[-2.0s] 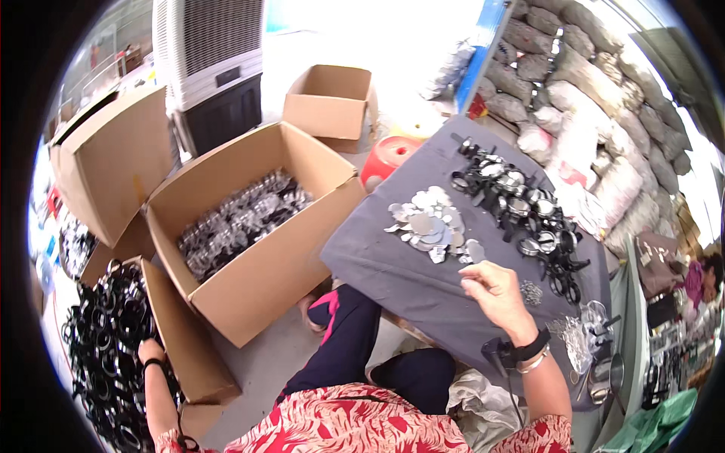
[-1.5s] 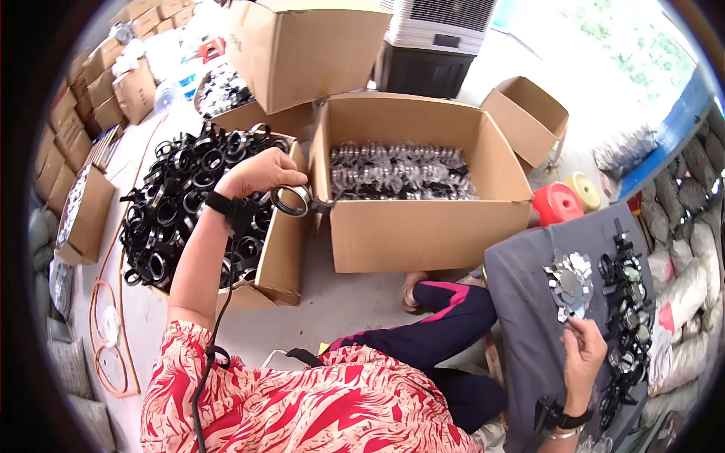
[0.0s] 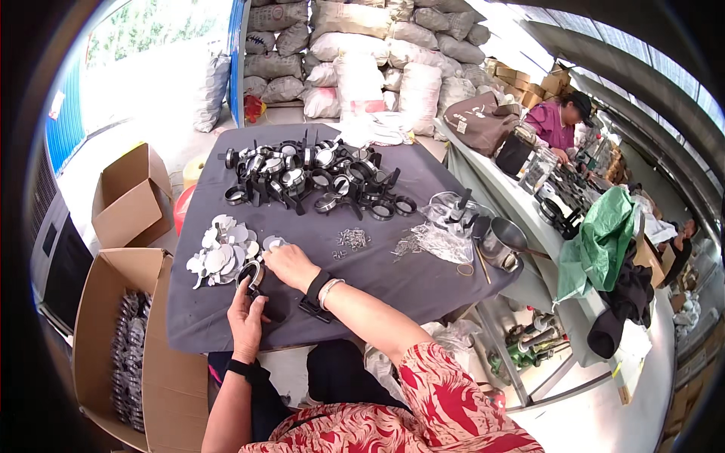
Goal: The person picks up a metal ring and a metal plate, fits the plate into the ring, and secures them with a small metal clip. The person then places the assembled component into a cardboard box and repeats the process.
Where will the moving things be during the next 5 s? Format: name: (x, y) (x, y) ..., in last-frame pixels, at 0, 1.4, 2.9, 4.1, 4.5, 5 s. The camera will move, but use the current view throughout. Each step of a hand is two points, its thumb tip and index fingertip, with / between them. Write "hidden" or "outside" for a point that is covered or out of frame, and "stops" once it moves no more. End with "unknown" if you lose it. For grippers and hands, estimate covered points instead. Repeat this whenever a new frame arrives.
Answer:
black and steel ring with handle: (252, 275) (285, 284) (282, 280) stops
round metal plate with tab: (273, 242) (283, 275) (281, 275) stops
small metal clip: hidden hidden hidden (342, 242) (287, 283) (277, 286)
left hand: (262, 298)/(250, 276) (295, 299)/(272, 268) (283, 288)/(283, 282) stops
right hand: (272, 260)/(273, 260) (295, 281)/(292, 277) (338, 248)/(338, 245) (342, 243)/(342, 245) (296, 284)/(293, 279) (287, 287)/(283, 284)

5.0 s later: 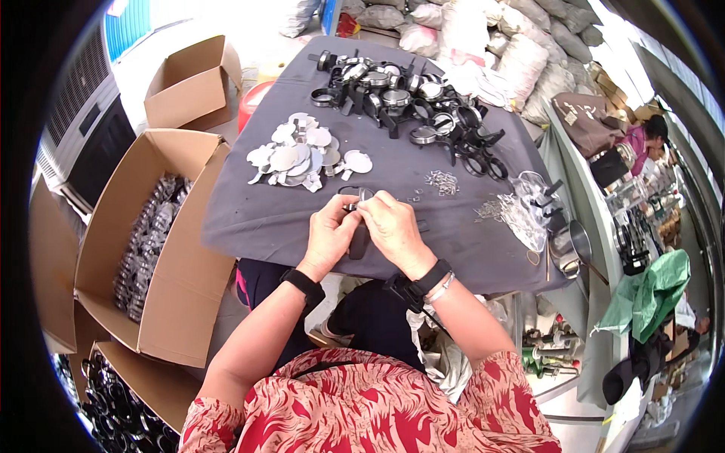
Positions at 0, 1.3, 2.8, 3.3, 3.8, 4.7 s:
black and steel ring with handle: (355, 202) (361, 201) (365, 208) stops
round metal plate with tab: (355, 195) (362, 195) (368, 203) (370, 206) (363, 203) (363, 204)
small flat black plastic piece: (419, 227) (419, 227) hidden (412, 219) (375, 215) (372, 214)
left hand: (356, 212)/(359, 202) (359, 208)/(361, 205) (359, 213)/(357, 204) (353, 210)/(351, 208) (354, 213)/(351, 214) (362, 227)/(349, 214)
right hand: (366, 211)/(364, 206) (477, 218)/(480, 216) (377, 216)/(385, 201) (413, 233)/(415, 222) (369, 223)/(371, 211) (367, 220)/(370, 209)

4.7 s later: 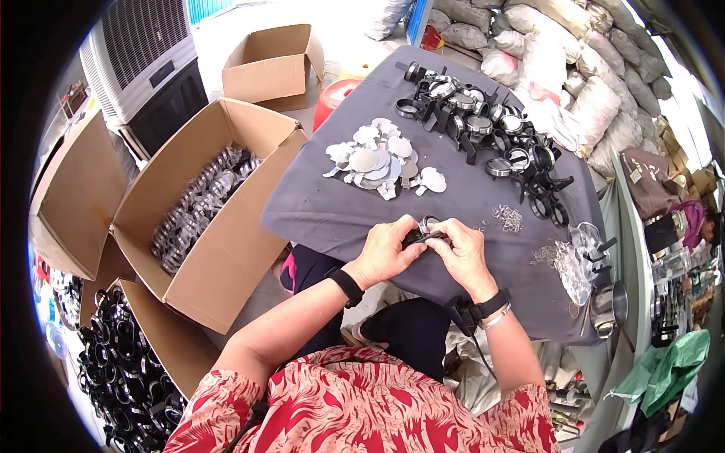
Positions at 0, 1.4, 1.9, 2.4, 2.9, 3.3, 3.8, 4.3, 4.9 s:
black and steel ring with handle: hidden hidden hidden hidden hidden (164, 401) (241, 224) (438, 258) (423, 216)
small flat black plastic piece: (435, 236) (429, 234) (476, 243) (483, 252) (475, 247) hidden hidden hidden hidden
left hand: (423, 246)/(413, 230) (420, 247)/(412, 236) (421, 228)/(414, 224) (356, 139)/(339, 122) (167, 400)/(166, 393) (163, 400)/(158, 397) (222, 226)/(231, 237) (406, 275)/(405, 252) (415, 232)/(408, 210)
right hand: (430, 240)/(435, 230) (431, 237)/(435, 226) (471, 246)/(475, 248) (480, 254)/(482, 250) (472, 244)/(483, 244) (485, 243)/(493, 237) (378, 256)/(380, 222) (450, 250)/(439, 244) (424, 185)/(423, 174)

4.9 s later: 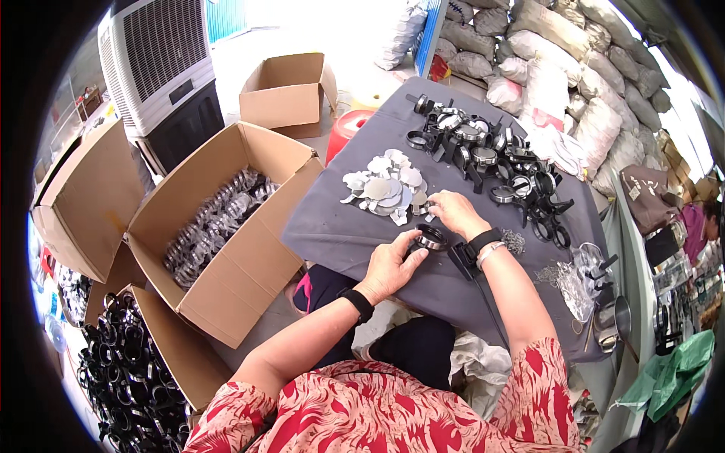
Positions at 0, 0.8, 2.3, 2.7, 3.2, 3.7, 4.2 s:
round metal plate with tab: hidden (455, 225) (431, 234) stops
round metal plate with tab: (434, 206) hidden (459, 221) stops
left hand: (422, 253)/(416, 232) (418, 247)/(421, 229) (438, 260)/(438, 237) (433, 250)/(437, 243) (429, 250)/(432, 244) stops
right hand: (430, 210)/(430, 200) (457, 225)/(458, 220) (443, 252)/(444, 248) (469, 230)/(469, 228) (477, 252)/(481, 249) (552, 284)/(552, 282) (494, 248)/(492, 244)

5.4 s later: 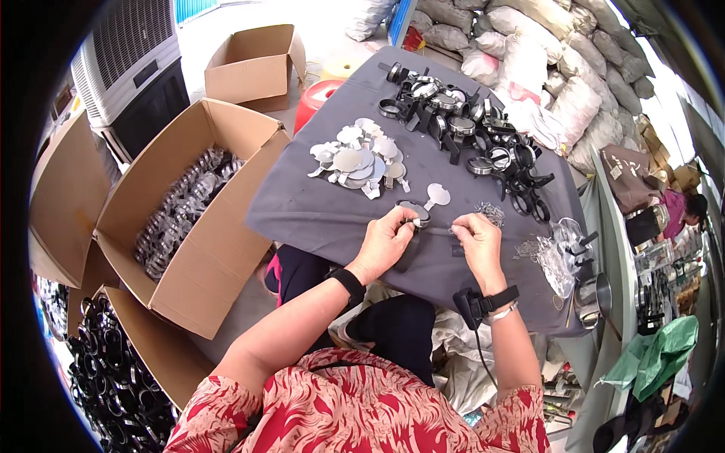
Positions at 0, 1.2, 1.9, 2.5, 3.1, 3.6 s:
right hand: (457, 228)/(459, 225) (465, 226)/(468, 225) (514, 247)/(515, 245) (438, 224)/(437, 226) (428, 221)/(424, 222) (424, 221)/(423, 226)

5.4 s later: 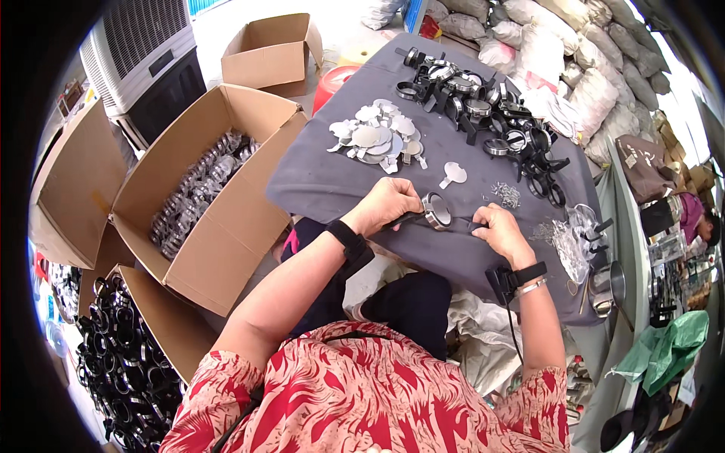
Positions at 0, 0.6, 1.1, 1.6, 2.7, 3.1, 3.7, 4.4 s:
small flat black plastic piece: (477, 226) (435, 215) (434, 199) hidden (478, 223) stops
left hand: (421, 205)/(416, 205) (421, 207)/(416, 207) (422, 214)/(415, 203) (415, 206)/(406, 200) (399, 181)/(406, 189) (170, 218)/(173, 213) (164, 360)/(161, 358) (282, 218)/(292, 217)
right hand: (477, 235)/(478, 222) (432, 221)/(437, 208) (431, 206)/(434, 198) (465, 201)/(467, 201) (419, 178)/(418, 175) (418, 205)/(416, 203) (409, 214)/(409, 209) (342, 235)/(323, 214)

